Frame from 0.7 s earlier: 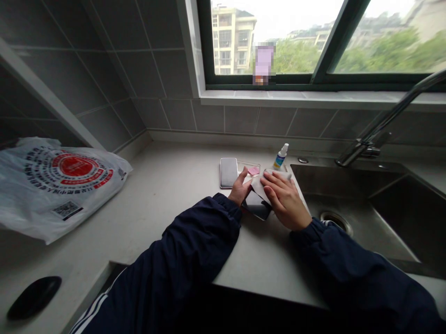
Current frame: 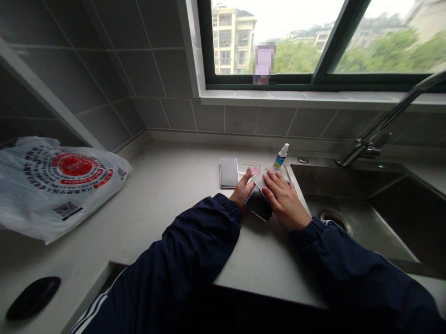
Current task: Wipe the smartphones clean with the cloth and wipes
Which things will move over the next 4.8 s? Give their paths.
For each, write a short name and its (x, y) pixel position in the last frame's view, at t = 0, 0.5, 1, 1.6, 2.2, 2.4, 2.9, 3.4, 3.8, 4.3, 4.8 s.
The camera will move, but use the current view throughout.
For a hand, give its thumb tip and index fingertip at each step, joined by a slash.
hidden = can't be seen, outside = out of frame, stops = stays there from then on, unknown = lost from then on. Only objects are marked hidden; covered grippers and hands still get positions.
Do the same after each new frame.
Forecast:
black-screen smartphone: (263, 199) (262, 198) (260, 186) (264, 199) (263, 193) (264, 190) (262, 199) stops
white wipe: (269, 181) (261, 186) (264, 196) (269, 180) (260, 187) (259, 192) (269, 181) (268, 182) (272, 179) (275, 182) (275, 182)
left hand: (250, 169)/(273, 173) (244, 168)/(269, 173) (240, 167)/(268, 170) (248, 169)/(273, 172) (244, 168)/(271, 174) (243, 168)/(272, 178) (251, 170)/(273, 175) (253, 171)/(272, 173) (255, 171)/(274, 173) (257, 173)/(277, 175) (259, 173)/(278, 178)
right hand: (263, 189)/(261, 174) (258, 197)/(251, 187) (264, 198)/(256, 205) (263, 190)/(262, 172) (254, 205)/(249, 187) (252, 212)/(246, 191) (263, 190)/(259, 177) (255, 201)/(251, 190) (266, 187)/(265, 173) (271, 183)/(270, 170) (271, 183)/(270, 172)

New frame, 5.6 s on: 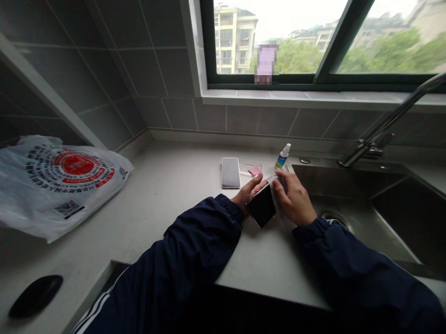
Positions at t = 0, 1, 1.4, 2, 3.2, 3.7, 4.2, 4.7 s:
black-screen smartphone: (268, 200) (267, 201) (268, 201) (267, 201) (266, 198) (264, 198) (264, 193) (264, 192)
white wipe: (278, 185) (278, 185) (278, 184) (277, 182) (274, 180) (264, 182) (257, 190) (253, 191)
left hand: (262, 175)/(280, 179) (263, 174)/(282, 179) (261, 174)/(280, 178) (262, 175)/(281, 179) (257, 172)/(276, 176) (253, 170)/(275, 175) (243, 168)/(270, 181) (242, 168)/(269, 180)
right hand: (275, 182)/(274, 172) (273, 183)/(270, 175) (273, 183)/(269, 173) (272, 183)/(271, 173) (275, 182)/(275, 169) (267, 190)/(262, 179) (256, 209)/(247, 190) (256, 208)/(246, 193)

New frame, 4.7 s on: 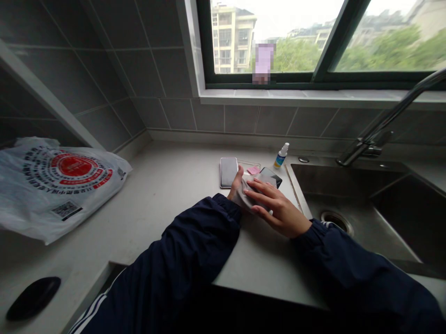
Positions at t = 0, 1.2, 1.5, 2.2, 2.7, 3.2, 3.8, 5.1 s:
black-screen smartphone: (263, 191) (261, 197) (260, 198) (261, 196) (261, 195) (253, 179) (256, 188) (255, 180)
white wipe: (251, 190) (266, 180) (260, 184) (264, 177) (265, 178) (255, 190) (263, 181) (256, 193)
left hand: (240, 168)/(267, 179) (256, 172)/(271, 171) (251, 169)/(269, 168) (251, 169)/(269, 167) (254, 171)/(268, 168) (236, 165)/(255, 165) (242, 165)/(263, 167) (237, 165)/(256, 166)
right hand: (254, 208)/(244, 192) (260, 194)/(260, 172) (255, 201)/(252, 178) (261, 192)/(260, 174) (264, 189)/(264, 174) (260, 206)/(252, 196) (271, 189)/(262, 175) (258, 208)/(249, 201)

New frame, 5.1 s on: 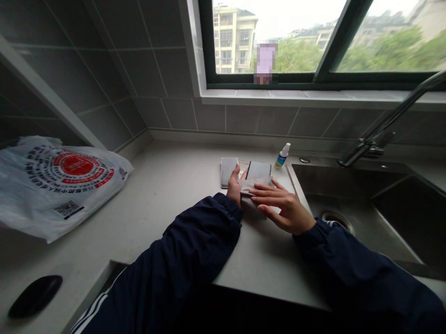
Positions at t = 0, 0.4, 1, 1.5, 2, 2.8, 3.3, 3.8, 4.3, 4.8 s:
right hand: (259, 208)/(250, 200) (256, 205)/(248, 193) (253, 207)/(247, 189) stops

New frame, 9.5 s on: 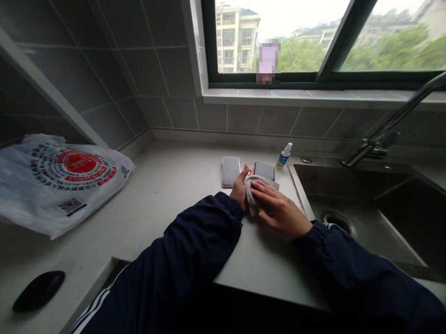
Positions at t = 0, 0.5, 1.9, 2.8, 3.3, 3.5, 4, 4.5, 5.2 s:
black-screen smartphone: (263, 182) (264, 182) (263, 182) (263, 181) (263, 182) (263, 182) (263, 182) (264, 182) (267, 196)
left hand: (248, 165)/(262, 174) (249, 164)/(262, 173) (248, 165)/(263, 173) (249, 164)/(263, 174) (249, 164)/(263, 172) (249, 164)/(263, 172) (248, 164)/(262, 173) (248, 166)/(261, 174) (255, 172)/(277, 177)

